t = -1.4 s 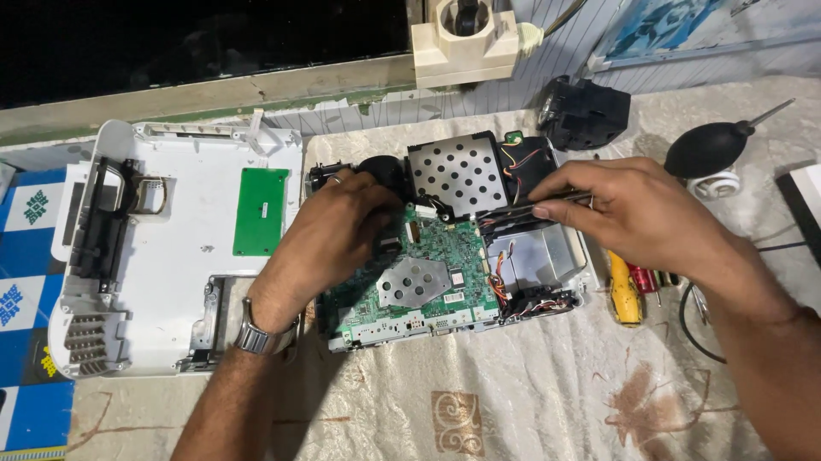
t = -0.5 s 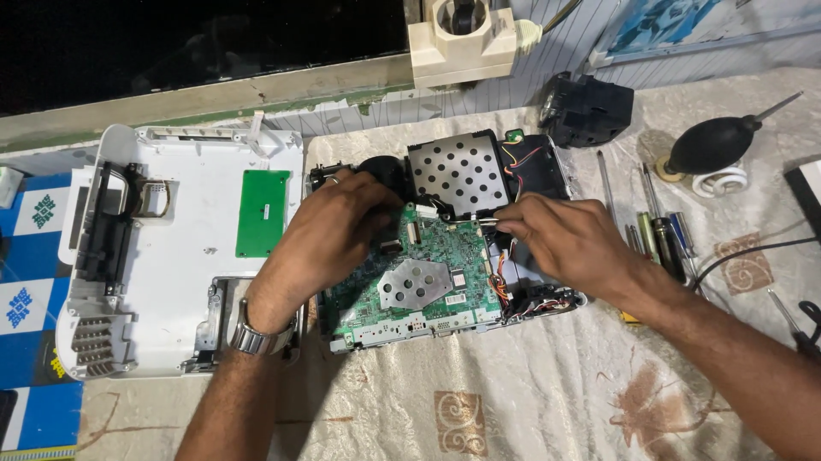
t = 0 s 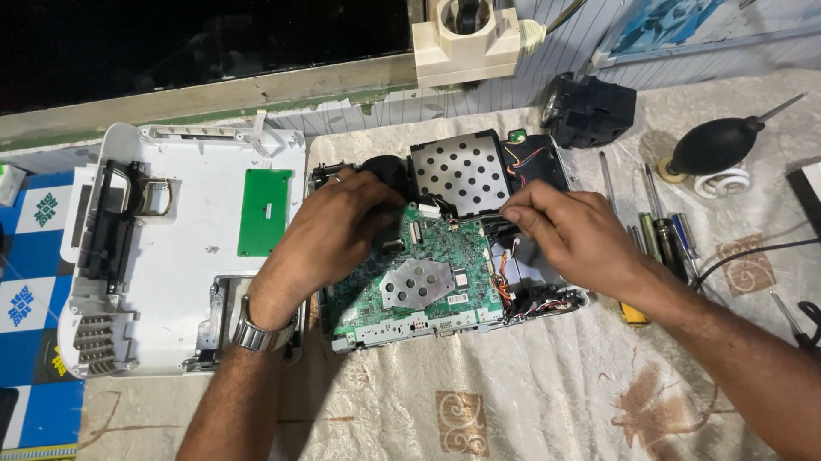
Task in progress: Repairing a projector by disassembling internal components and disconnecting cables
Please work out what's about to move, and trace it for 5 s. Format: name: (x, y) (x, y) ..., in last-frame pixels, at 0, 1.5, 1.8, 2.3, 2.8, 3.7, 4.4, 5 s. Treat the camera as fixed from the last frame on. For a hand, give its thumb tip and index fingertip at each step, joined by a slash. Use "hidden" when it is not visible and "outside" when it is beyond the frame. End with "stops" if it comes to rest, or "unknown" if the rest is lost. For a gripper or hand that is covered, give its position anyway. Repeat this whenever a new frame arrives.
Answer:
black curved tweezers: (490, 215) (477, 220) (494, 221) (510, 220) (548, 209) (534, 202) (534, 185) (511, 203)
thin red and white cable: (475, 218) (453, 219) (455, 213) (465, 213) (487, 220) (485, 218) (481, 220) (461, 227)
left hand: (390, 221)/(397, 210) (388, 224)/(395, 216) (389, 227)/(396, 217) (399, 215)/(397, 213) (436, 217)/(425, 256) (439, 233)/(437, 217) (438, 224)/(449, 209) (429, 274)/(440, 228)
right hand: (513, 215)/(509, 221) (496, 231)/(486, 228) (517, 238)/(512, 235) (542, 232)/(538, 218) (577, 212)/(576, 208) (557, 215)/(544, 204) (549, 204)/(542, 199) (531, 224)/(518, 211)

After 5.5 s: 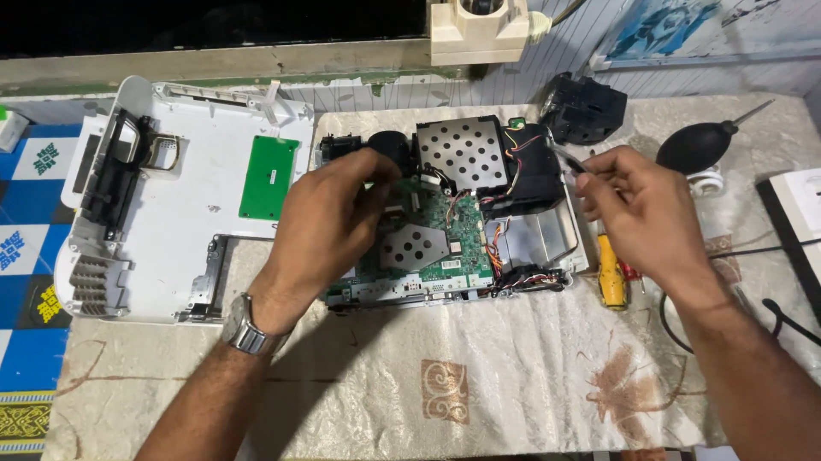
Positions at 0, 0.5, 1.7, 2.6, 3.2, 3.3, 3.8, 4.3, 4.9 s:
black curved tweezers: (572, 164) (615, 185) hidden hidden (621, 212) (621, 212) (617, 197) (564, 230) (438, 231)
left hand: (381, 193)/(395, 178) (458, 197)/(450, 202) (357, 193)/(364, 178) (399, 213)/(397, 192) (432, 231)/(416, 186) (432, 230)/(417, 184) (429, 230)/(418, 184) (419, 233)/(417, 187) (421, 235)/(418, 191)
right hand: (580, 182)/(579, 178) (613, 201)/(627, 203) (507, 225)/(502, 206) (534, 184)/(530, 174) (640, 194)/(642, 195) (646, 198)/(643, 196) (615, 207)/(627, 212) (565, 224)/(564, 225) (452, 244)/(447, 235)

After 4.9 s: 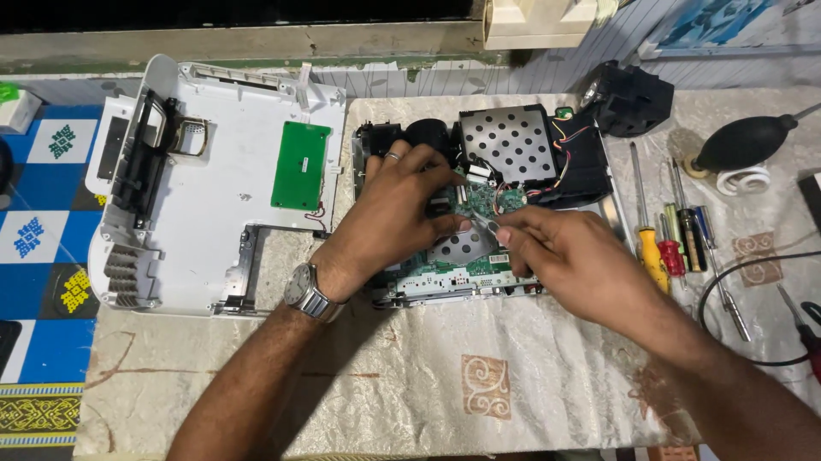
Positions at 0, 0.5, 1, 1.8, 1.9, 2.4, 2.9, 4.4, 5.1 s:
right hand: (505, 239)/(495, 229) (507, 218)/(490, 223) (502, 223)/(486, 223) (502, 226)/(489, 227) (501, 226)/(488, 228) (506, 229)/(488, 225) (505, 230)/(490, 227) (510, 220)/(495, 224) (512, 219)/(501, 226)

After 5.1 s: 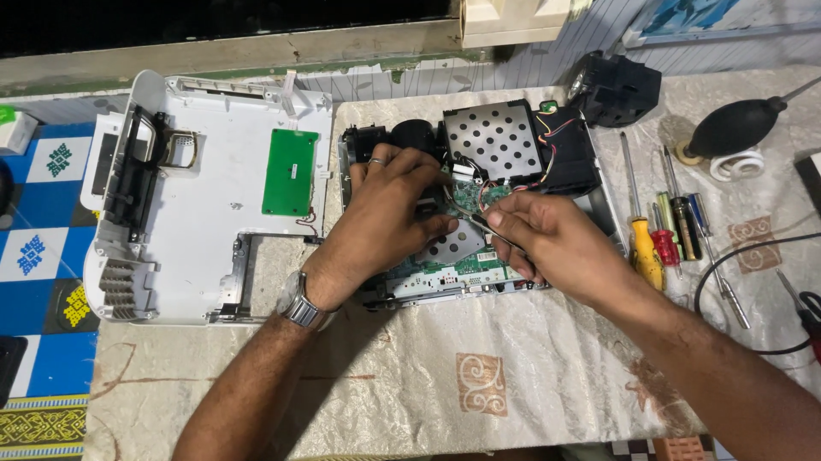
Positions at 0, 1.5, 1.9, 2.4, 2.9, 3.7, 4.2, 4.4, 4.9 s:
black curved tweezers: (485, 225) (615, 152) (645, 149) (646, 166) (634, 178) (614, 181) stops
orange and red wire bundle with white plugs: hidden (529, 240) (529, 240) (529, 240) (529, 240) (530, 241) (531, 249) (527, 254) (549, 255)
left hand: (453, 229)/(448, 187) (419, 215)/(423, 196) (457, 209)/(441, 182) (451, 201)/(442, 184) (430, 205)/(432, 185) (443, 260)/(455, 254) (448, 252)/(456, 245) (449, 256)/(461, 245) (495, 245)/(512, 218)
right hand: (497, 216)/(487, 223) (629, 164)/(621, 148) (649, 168)/(649, 157) (654, 189)/(660, 185) (627, 190)/(649, 186) (532, 226)/(537, 229) (526, 250)/(524, 230) (523, 253)/(523, 239) (533, 241)/(518, 239)

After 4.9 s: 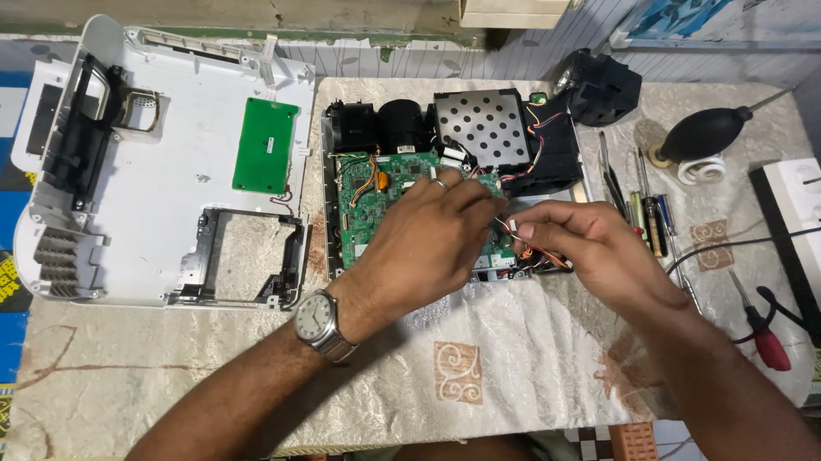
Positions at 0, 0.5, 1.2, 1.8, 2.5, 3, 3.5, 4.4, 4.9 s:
orange and red wire bundle with white plugs: (534, 246) (524, 237) (522, 237) (519, 237) (519, 233) (517, 238) (515, 222) stops
left hand: (484, 232)/(502, 206) (469, 244)/(475, 242) (473, 256)/(478, 247) (470, 259)/(484, 241) (473, 260)/(481, 239) (453, 242)/(471, 228) (457, 241)/(468, 240) (463, 234)/(463, 232) (479, 218)/(464, 224)
right hand: (520, 231)/(504, 228) (518, 222)/(512, 206) (511, 217)/(511, 204) (509, 216)/(516, 201) (505, 213)/(522, 196) (545, 198)/(542, 210) (525, 205)/(510, 186) (512, 207)/(498, 192) (509, 203)/(498, 183)

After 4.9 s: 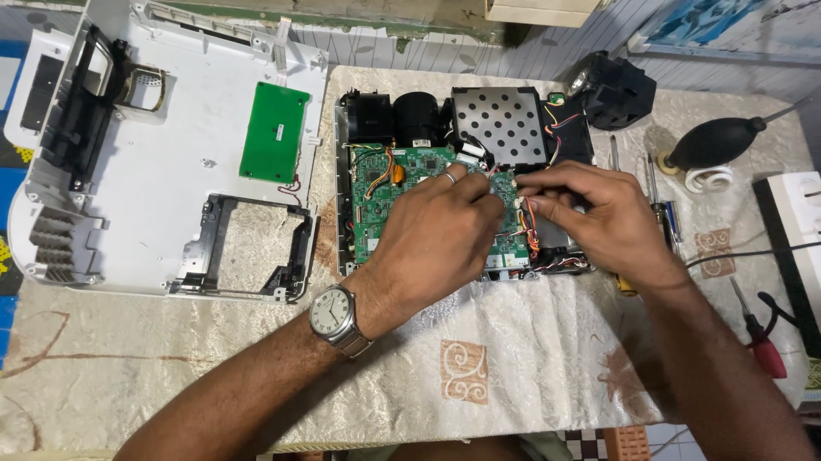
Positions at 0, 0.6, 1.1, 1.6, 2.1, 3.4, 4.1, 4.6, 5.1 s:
left hand: (499, 217)/(483, 222) (529, 201)/(508, 208) (515, 204)/(504, 203) (515, 203)/(506, 200) (516, 201)/(509, 198) (502, 237)/(507, 238) (508, 231)/(523, 227) (521, 228)/(533, 231) (525, 226)/(536, 226)
right hand: (528, 203)/(518, 182) (535, 207)/(520, 189) (544, 194)/(532, 185) (537, 200)/(534, 200) (541, 209)/(539, 207) (546, 245)/(539, 228) stops

